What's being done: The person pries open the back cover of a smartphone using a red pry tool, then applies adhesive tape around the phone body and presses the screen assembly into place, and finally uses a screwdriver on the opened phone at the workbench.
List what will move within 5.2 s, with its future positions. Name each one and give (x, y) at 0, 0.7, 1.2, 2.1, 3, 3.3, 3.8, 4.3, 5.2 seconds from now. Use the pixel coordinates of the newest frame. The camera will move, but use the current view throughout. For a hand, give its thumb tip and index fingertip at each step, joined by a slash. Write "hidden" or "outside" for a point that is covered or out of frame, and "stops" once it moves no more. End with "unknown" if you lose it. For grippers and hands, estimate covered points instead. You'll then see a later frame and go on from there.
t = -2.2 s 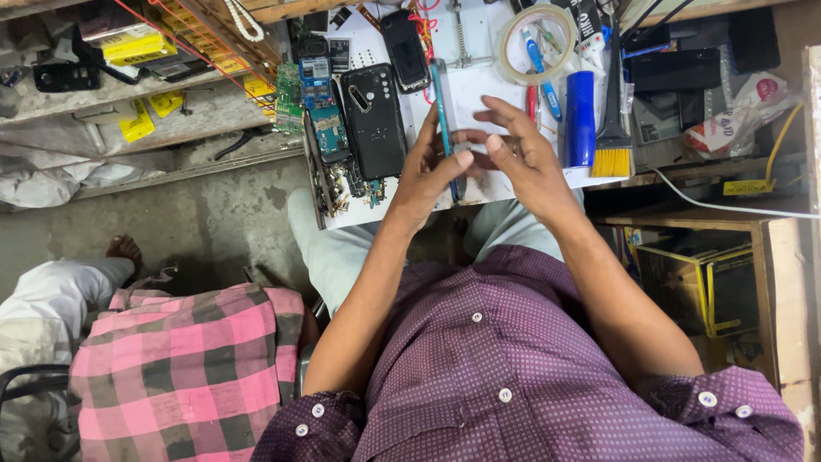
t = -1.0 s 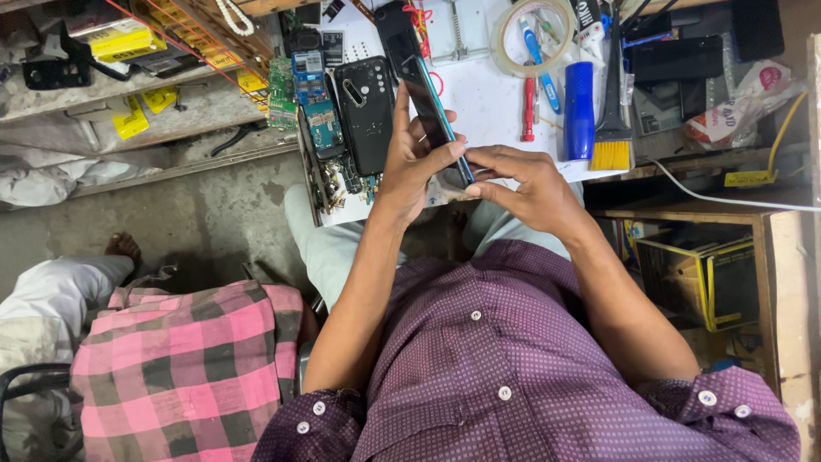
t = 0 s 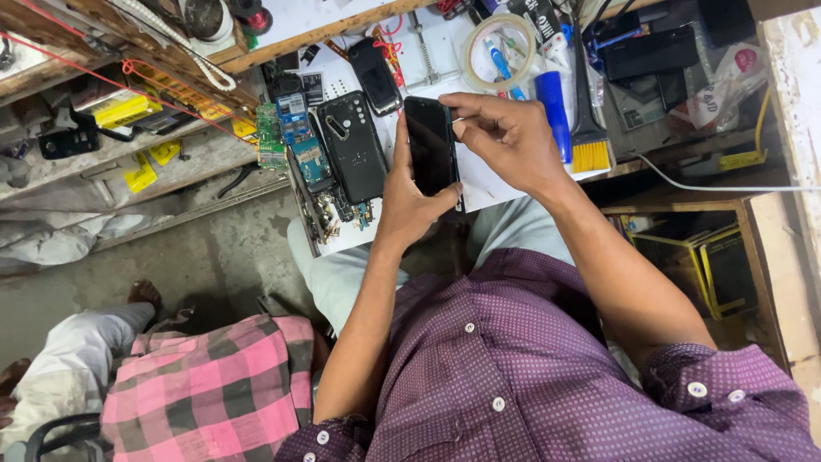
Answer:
smartphone with teal frame and open back: (432, 149) (440, 152) (449, 161) (454, 169) (466, 179) (465, 181) (458, 184) (400, 164) (400, 162)
left hand: (458, 187)/(401, 108) (461, 197)/(408, 115) (463, 207)/(419, 122) (463, 215)/(429, 123) (462, 227)/(449, 131) (457, 228)/(448, 134) (447, 230)/(439, 138) (407, 190)/(388, 117) (365, 167)/(407, 132)
right hand: (461, 128)/(449, 99) (468, 123)/(465, 113) (481, 131)/(478, 129) (479, 138)/(467, 128) (475, 135)/(467, 133) (463, 135)/(461, 135) (458, 134)/(455, 134) (414, 206)/(418, 151) (407, 243)/(405, 184)

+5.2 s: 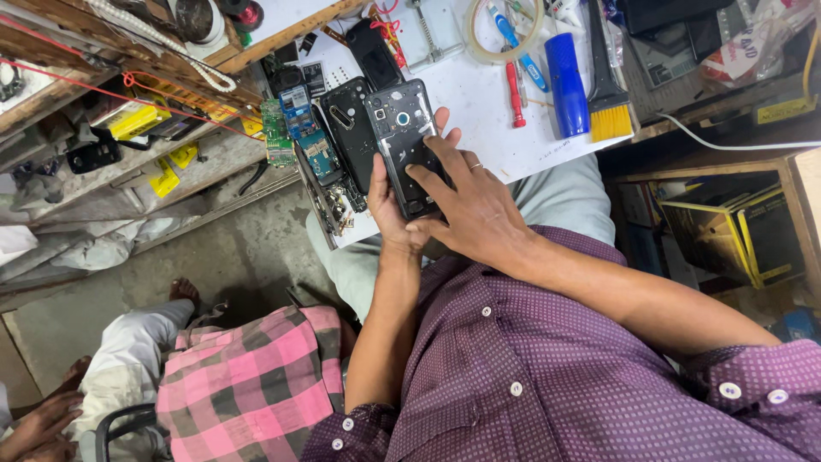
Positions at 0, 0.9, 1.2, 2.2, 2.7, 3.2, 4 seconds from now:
smartphone with teal frame and open back: (409, 146) (397, 176) (411, 182) (424, 181) (424, 181) (426, 184) (409, 158)
red precision screwdriver: (514, 92) (514, 92) (515, 87) (515, 70) (510, 53) (499, 115) (445, 224)
left hand: (374, 155)/(415, 114) (362, 179)/(400, 142) (374, 182)/(414, 149) (388, 174)/(428, 145) (386, 172)/(428, 142) (389, 171)/(434, 143) (364, 159)/(404, 118)
right hand: (422, 229)/(416, 169) (504, 108)/(508, 87) (513, 82)/(507, 56) (513, 85)/(517, 61) (515, 65)/(530, 59) (492, 127)/(530, 79) (451, 218)/(449, 197)

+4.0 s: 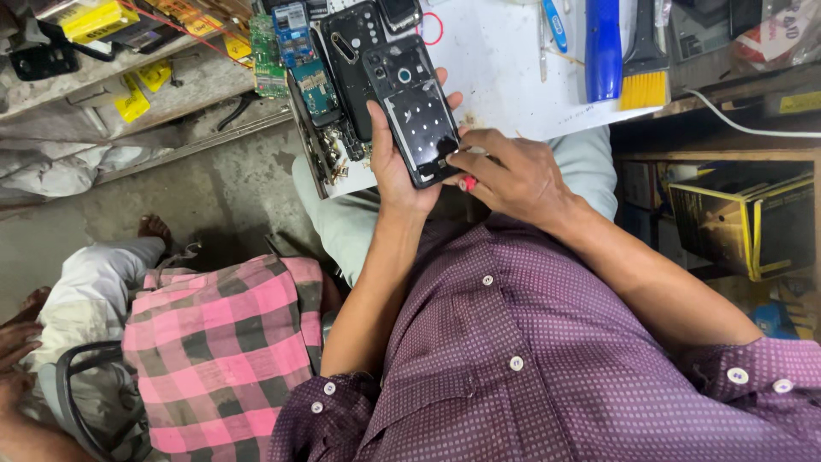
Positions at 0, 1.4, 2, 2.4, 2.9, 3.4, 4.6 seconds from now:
smartphone with teal frame and open back: (414, 110) (415, 139) (420, 144) (422, 144) (427, 143) stops
red precision screwdriver: (470, 184) (539, 80) (505, 71) (505, 71) (504, 74) (511, 72) (492, 66)
left hand: (365, 105)/(413, 64) (362, 128)/(433, 94) (371, 136)/(444, 101) (376, 139)/(444, 104) (392, 141)/(438, 97) (400, 139)/(446, 100) (407, 134)/(448, 104)
right hand: (453, 182)/(455, 159) (504, 95)/(532, 64) (480, 86)/(505, 63) (480, 84)/(504, 62) (483, 90)/(499, 80) (484, 85)/(510, 78) (488, 88)/(500, 56)

